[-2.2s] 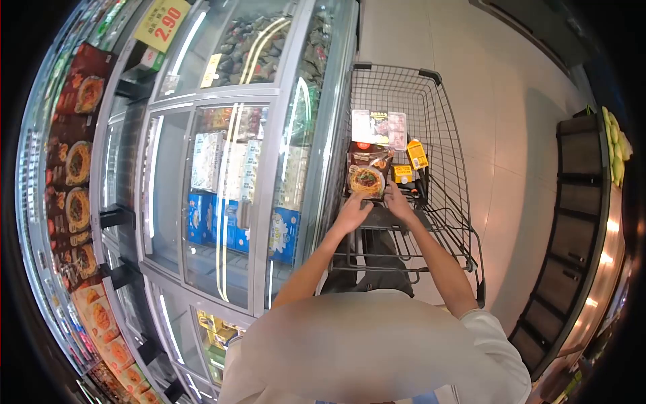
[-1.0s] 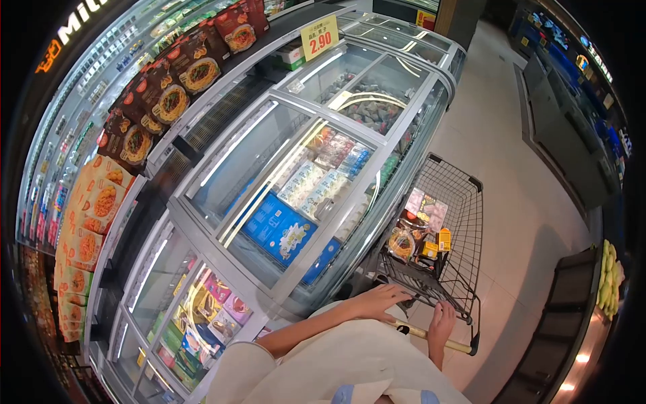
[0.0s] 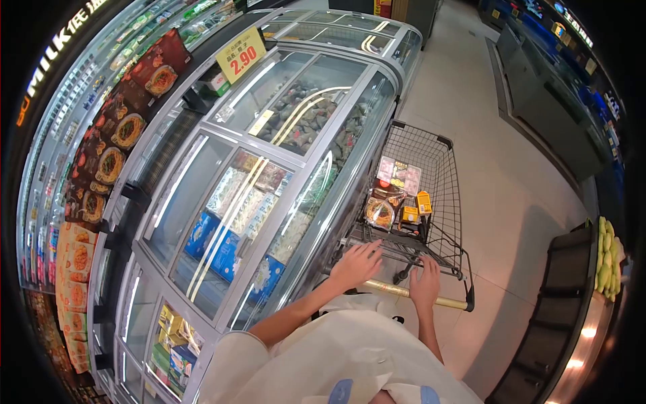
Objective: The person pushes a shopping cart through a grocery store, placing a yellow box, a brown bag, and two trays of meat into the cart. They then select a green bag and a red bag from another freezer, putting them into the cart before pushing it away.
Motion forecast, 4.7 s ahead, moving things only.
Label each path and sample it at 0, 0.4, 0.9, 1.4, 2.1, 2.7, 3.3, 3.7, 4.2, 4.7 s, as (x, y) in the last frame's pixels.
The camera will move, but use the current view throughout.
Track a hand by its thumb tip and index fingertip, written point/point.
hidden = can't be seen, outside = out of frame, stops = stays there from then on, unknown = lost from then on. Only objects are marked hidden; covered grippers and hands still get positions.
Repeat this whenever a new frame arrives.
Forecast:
black wire shopping cart: (414, 204) (429, 174) (441, 138) (445, 111) (447, 86) (447, 77) (448, 63) (443, 57) (433, 46) (415, 35)
left hand: (379, 264)/(379, 249) (402, 200)/(400, 189) (424, 142)/(421, 131) (434, 101)/(432, 95) (443, 70)/(439, 65) (448, 60)/(445, 58) (456, 52)/(451, 48) (450, 44)/(446, 42) (445, 35)/(439, 32) (433, 24)/(427, 22)
right hand: (417, 269)/(422, 258) (438, 215)/(442, 207) (457, 152)/(457, 148) (461, 111)/(461, 109) (466, 80)/(465, 80) (469, 68)/(468, 72) (472, 56)/(472, 61) (465, 46)/(465, 52) (457, 34)/(457, 40) (442, 23)/(445, 28)

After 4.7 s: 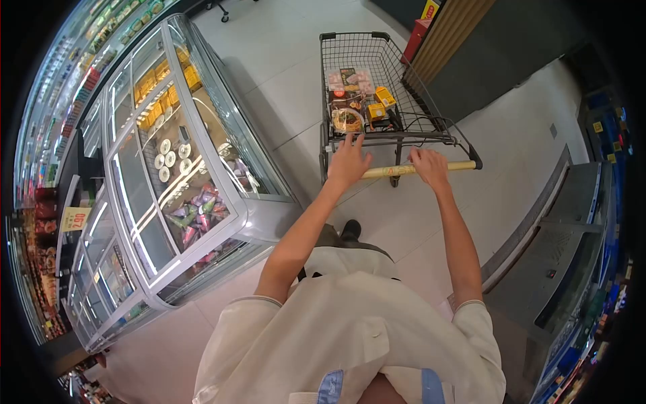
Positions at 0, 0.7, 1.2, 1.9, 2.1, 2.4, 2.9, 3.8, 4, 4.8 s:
black wire shopping cart: (376, 101) (323, 62) (289, 38) (266, 9) (262, 3) outside outside outside outside (183, 3)
left hand: (369, 156)/(361, 135) (330, 96)/(320, 86) (288, 49)/(283, 48) (248, 13)/(245, 14) (243, 5)/(240, 7) outside/(244, 3) outside outside outside outside
right hand: (413, 149)/(417, 160) (373, 82)/(375, 91) (330, 40)/(335, 49) (280, 7)/(289, 11) outside/(281, 3) outside outside outside outside outside

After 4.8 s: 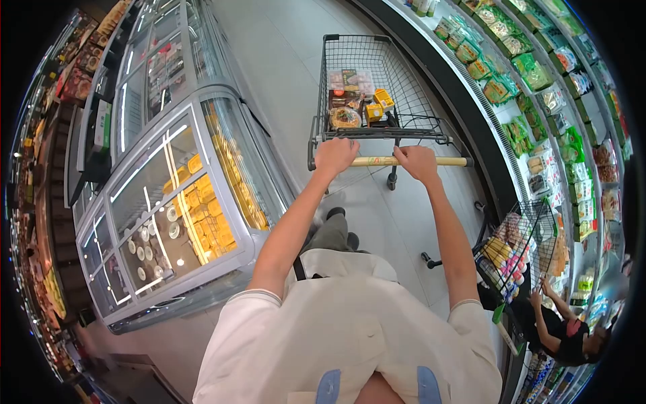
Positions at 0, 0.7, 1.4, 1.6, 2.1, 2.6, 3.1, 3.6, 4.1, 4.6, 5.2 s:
black wire shopping cart: (373, 99) (323, 45) (281, 20) (272, 17) (260, 11) (255, 7) (250, 4) stops
sliding glass freezer lid: (167, 73) (167, 73) (167, 73) (167, 73) (167, 73) (167, 73) (167, 73) (167, 68) (143, 82) (134, 77) (134, 77)
left hand: (356, 143)/(346, 152) (296, 50)/(292, 63) (253, 12)/(250, 20) (243, 6)/(242, 13) outside/(230, 4) outside (182, 47)/(172, 53) (174, 56)/(164, 65) (148, 80)/(139, 88) (165, 68)/(158, 71) (188, 77)/(191, 85)
right hand: (396, 149)/(400, 156) (330, 47)/(339, 55) (277, 5)/(286, 9) (268, 1)/(278, 5) outside outside (190, 25)/(185, 26) (182, 48)/(176, 45) (155, 71)/(150, 67) (165, 64)/(158, 66) (186, 64)/(187, 61)

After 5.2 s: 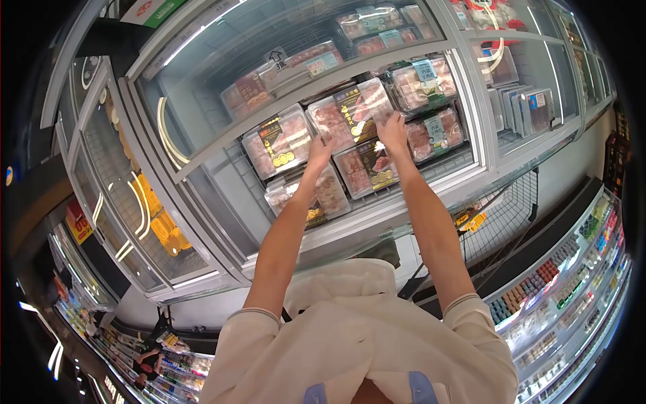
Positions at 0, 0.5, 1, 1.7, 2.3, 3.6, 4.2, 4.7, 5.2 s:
clear tray of sliced beef rolls with black label: (279, 142) (279, 143) (275, 145) (277, 154) (274, 347) (328, 380) (331, 378) (333, 382) (346, 357)
left hand: (335, 139)/(325, 138) (274, 147)/(264, 130) (280, 153)/(268, 124) (280, 161)/(271, 140) (271, 285)/(258, 240) (288, 337)/(291, 306) (294, 343)/(290, 314) (298, 350)/(294, 323) (311, 330)/(316, 302)
right hand: (377, 122)/(393, 113) (333, 137)/(344, 117) (306, 160)/(307, 147) (309, 166)/(311, 153) (324, 280)/(332, 233) (400, 340)/(389, 316) (394, 341)/(399, 316) (389, 352)/(392, 324) (398, 332)/(397, 311)

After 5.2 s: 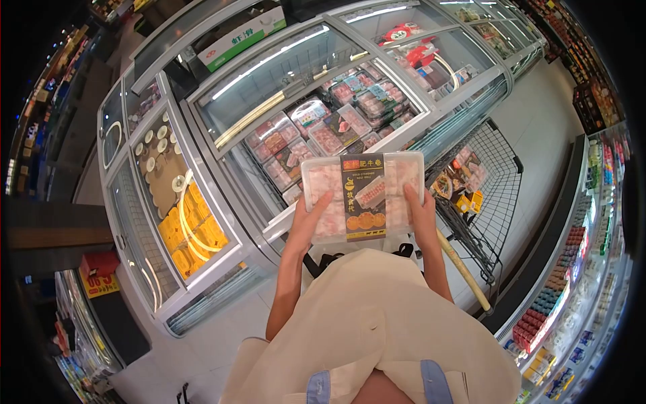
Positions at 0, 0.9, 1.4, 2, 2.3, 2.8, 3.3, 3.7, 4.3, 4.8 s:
clear tray of sliced beef rolls with black label: (363, 197) (354, 198) (353, 198) (428, 200) (482, 201) (478, 173) (480, 162) stops
sliding glass freezer lid: (279, 83) (279, 83) (279, 83) (279, 83) (279, 83) (279, 83) (279, 83) (279, 83) (282, 76) (294, 93)
left hand: (326, 191)/(328, 185) (310, 188)/(317, 187) (312, 185)/(320, 190) (409, 170)/(399, 195) (475, 172)/(467, 166) (472, 160)/(470, 153) (473, 154)/(479, 147) (378, 80)/(374, 66) (291, 96)/(283, 87) (312, 108)/(296, 108)
right hand: (407, 185)/(402, 184) (405, 183)/(392, 193) (407, 186)/(398, 198) (481, 213)/(475, 205) (517, 217)/(504, 219) (497, 185)/(493, 186) (487, 183)/(494, 178) (492, 202)/(490, 196) (449, 189)/(448, 180) (439, 189)/(435, 182)

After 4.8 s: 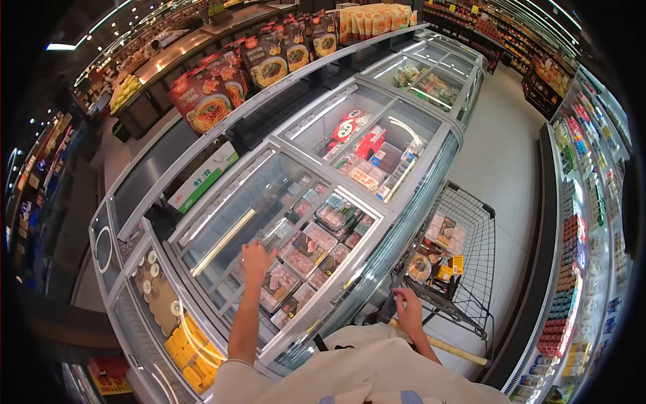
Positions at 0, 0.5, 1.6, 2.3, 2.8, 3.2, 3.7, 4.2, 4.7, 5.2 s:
black wire shopping cart: (449, 263) (449, 263) (449, 263) (449, 263) (449, 263) (449, 263) (449, 263) (449, 263) (449, 263) (458, 251)
sliding glass freezer lid: (257, 230) (303, 245) (308, 252) (308, 252) (308, 252) (308, 252) (305, 251) (285, 239) (250, 211) (272, 232)
left hand: (274, 248)/(261, 250) (319, 284)/(307, 286) (326, 279)/(324, 272) (326, 279)/(323, 273) (327, 281)/(323, 275) (326, 277)/(322, 275) (325, 275)/(322, 274) (305, 258)/(303, 257) (264, 220)/(262, 221) (289, 245)/(284, 244)
right hand: (399, 297)/(395, 291) (400, 297)/(396, 293) (386, 318)/(390, 297) (398, 304)/(402, 284) (397, 302)/(399, 281) (397, 302)/(399, 284) (396, 302)/(399, 285) (396, 303)/(399, 285) (404, 305)/(410, 288) (405, 303)/(412, 294)

